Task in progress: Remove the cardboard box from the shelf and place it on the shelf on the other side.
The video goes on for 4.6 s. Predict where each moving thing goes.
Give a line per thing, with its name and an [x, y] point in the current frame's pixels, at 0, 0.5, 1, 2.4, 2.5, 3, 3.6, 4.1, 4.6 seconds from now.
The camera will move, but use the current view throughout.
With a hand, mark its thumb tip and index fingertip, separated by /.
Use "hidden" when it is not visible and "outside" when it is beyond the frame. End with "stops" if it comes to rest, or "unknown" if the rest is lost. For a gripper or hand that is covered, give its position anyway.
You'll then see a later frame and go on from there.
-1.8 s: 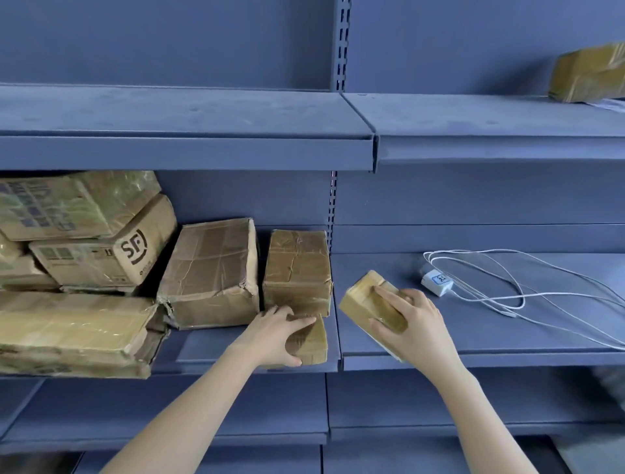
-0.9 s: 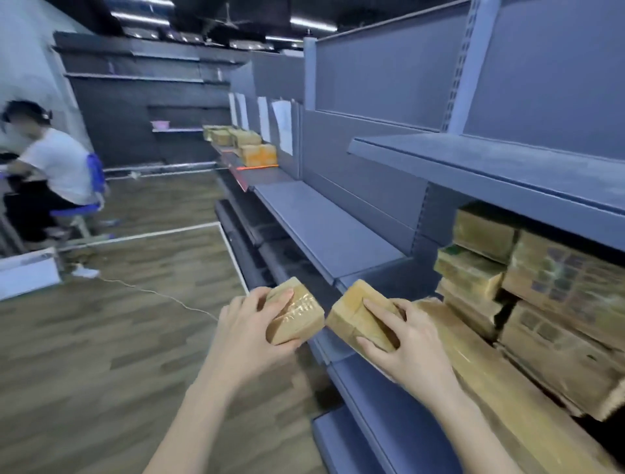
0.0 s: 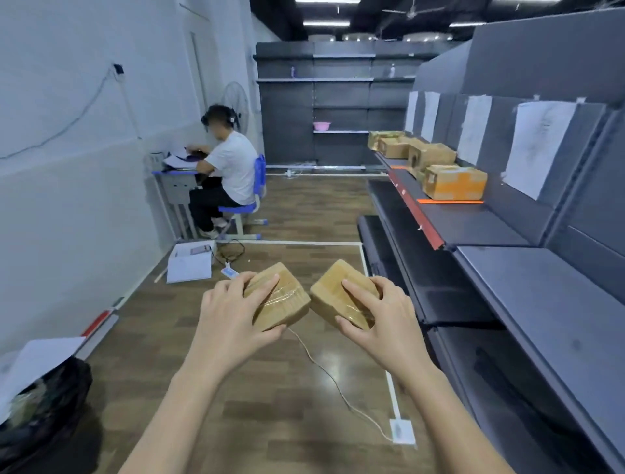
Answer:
small cardboard box with red-bordered sticker: [278, 297] [279, 192] [318, 161] [397, 151] [395, 152] [396, 145] [395, 126] [400, 129] [407, 134]
small cardboard box with blue-bordered sticker: [344, 295] [312, 194] [339, 162] [406, 165] [406, 171] stops
left hand: [285, 327]/[277, 276] [282, 205]/[279, 188] [315, 176]/[318, 163] [396, 161]/[409, 154] [395, 161]/[408, 156] [397, 153]/[409, 149] [402, 128]/[410, 130] [414, 128]/[419, 128] [414, 139]/[425, 136]
right hand: [336, 316]/[341, 275] [308, 207]/[312, 190] [334, 168]/[340, 157] [400, 165]/[411, 162] [400, 171]/[412, 168] [405, 169]/[414, 167] [403, 131]/[410, 121] [400, 137]/[411, 130] [404, 147]/[412, 139]

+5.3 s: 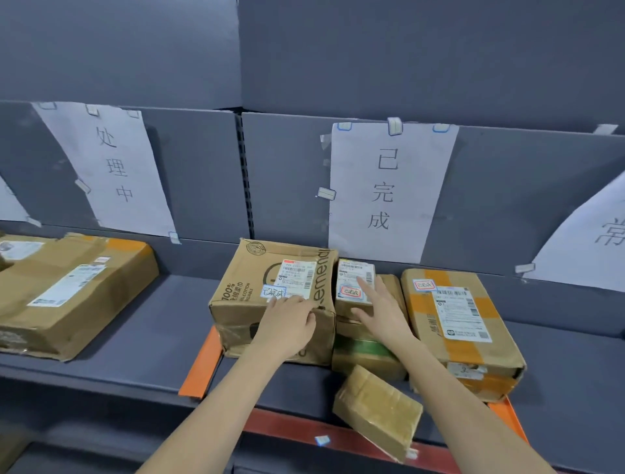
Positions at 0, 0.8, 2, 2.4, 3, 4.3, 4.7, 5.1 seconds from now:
small cardboard box with blue-bordered sticker: [378, 411] [368, 401] [397, 325] [408, 308] [398, 285] hidden hidden hidden
left hand: [311, 309]/[317, 299] [358, 351]/[365, 328] [406, 372]/[394, 300] [403, 328]/[397, 294] [335, 299]/[339, 281] unknown
right hand: [352, 308]/[358, 277] [366, 425]/[366, 376] [397, 364]/[427, 316] [414, 340]/[410, 305] [399, 307]/[405, 268] unknown

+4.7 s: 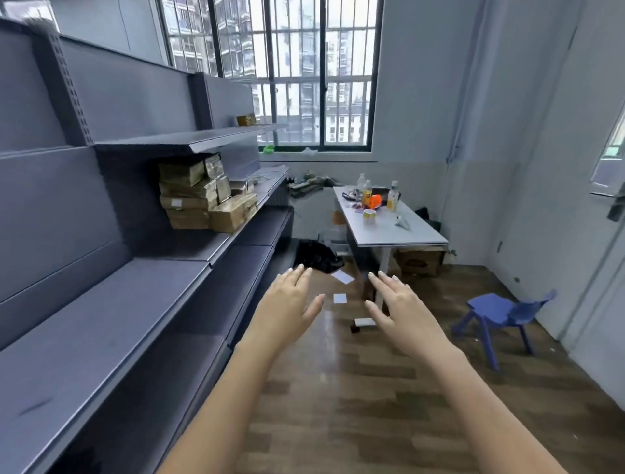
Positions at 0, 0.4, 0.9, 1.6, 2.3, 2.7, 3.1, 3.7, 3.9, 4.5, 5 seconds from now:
medium taped brown cardboard box: hidden [238, 186] [238, 186] [238, 186] [238, 186] [238, 187] [241, 175] [264, 159] [273, 161] [298, 170] [315, 202]
left hand: [323, 289]/[310, 257] [325, 213]/[320, 198] [305, 176]/[299, 168] [270, 165]/[265, 162] [254, 175]/[244, 172] [248, 183]/[236, 179] [251, 171]/[242, 166] [278, 158]/[272, 151] [286, 160]/[281, 153] [309, 174]/[309, 162] [327, 207]/[328, 189]
right hand: [365, 298]/[369, 266] [350, 216]/[354, 202] [320, 176]/[319, 169] [281, 167]/[278, 162] [259, 172]/[251, 167] [251, 183]/[241, 176] [252, 172]/[244, 165] [277, 156]/[266, 149] [284, 158]/[272, 151] [299, 169]/[291, 160] [309, 205]/[301, 194]

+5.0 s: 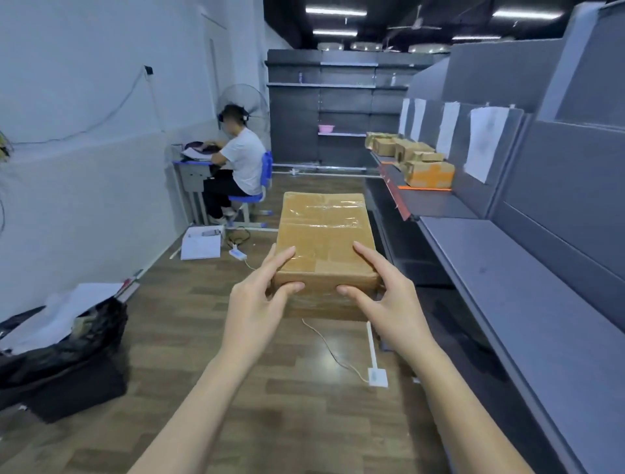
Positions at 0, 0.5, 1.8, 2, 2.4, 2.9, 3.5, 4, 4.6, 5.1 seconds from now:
medium taped brown cardboard box: [325, 252] [295, 178] [354, 126] [372, 124] [378, 122] [380, 118] [383, 123] [380, 120] [378, 116] [375, 129]
left hand: [300, 286]/[300, 245] [285, 192]/[283, 173] [347, 131]/[348, 121] [365, 127]/[366, 118] [375, 126]/[380, 120] [376, 127]/[381, 117] [378, 131]/[379, 120] [375, 119]/[388, 122] [376, 120]/[384, 111] [369, 137]/[382, 124]
right hand: [338, 286]/[352, 238] [302, 192]/[308, 171] [353, 132]/[359, 124] [371, 131]/[377, 123] [375, 129]/[381, 124] [378, 131]/[379, 118] [388, 124]/[395, 131] [384, 124]/[388, 128] [380, 125]/[387, 128] [373, 145]/[384, 134]

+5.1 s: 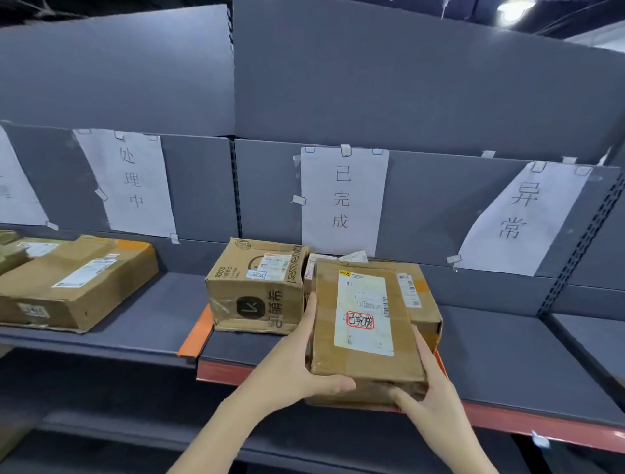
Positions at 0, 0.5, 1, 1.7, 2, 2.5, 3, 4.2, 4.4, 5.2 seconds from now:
medium taped brown cardboard box: [364, 330] [274, 249] [255, 239] [244, 237] stops
left hand: [356, 378]/[314, 285] [255, 264]/[238, 223] [233, 232]/[229, 212] [380, 252]/[382, 238] outside outside unknown
right hand: [381, 385]/[407, 322] [276, 276]/[298, 236] [244, 243]/[266, 219] [419, 276]/[443, 251] outside unknown

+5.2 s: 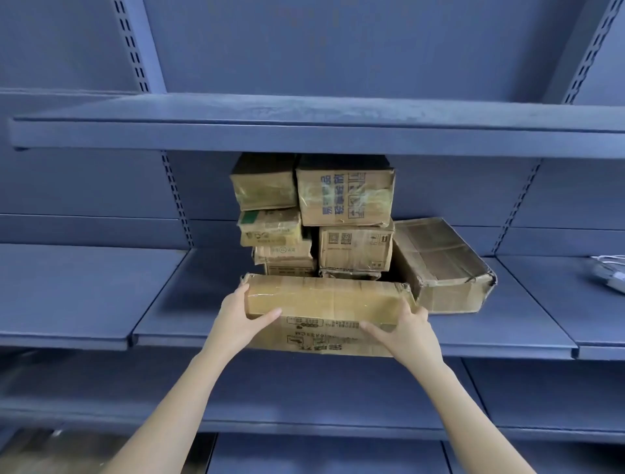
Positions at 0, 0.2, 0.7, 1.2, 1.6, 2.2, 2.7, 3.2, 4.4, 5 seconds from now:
long taped cardboard box: [325, 315] [282, 308] outside outside outside outside outside outside outside outside
left hand: [282, 308]/[248, 279] [231, 307]/[192, 278] outside unknown
right hand: [360, 321]/[400, 293] [319, 307]/[354, 272] [17, 331]/[76, 274] outside outside outside outside outside outside outside

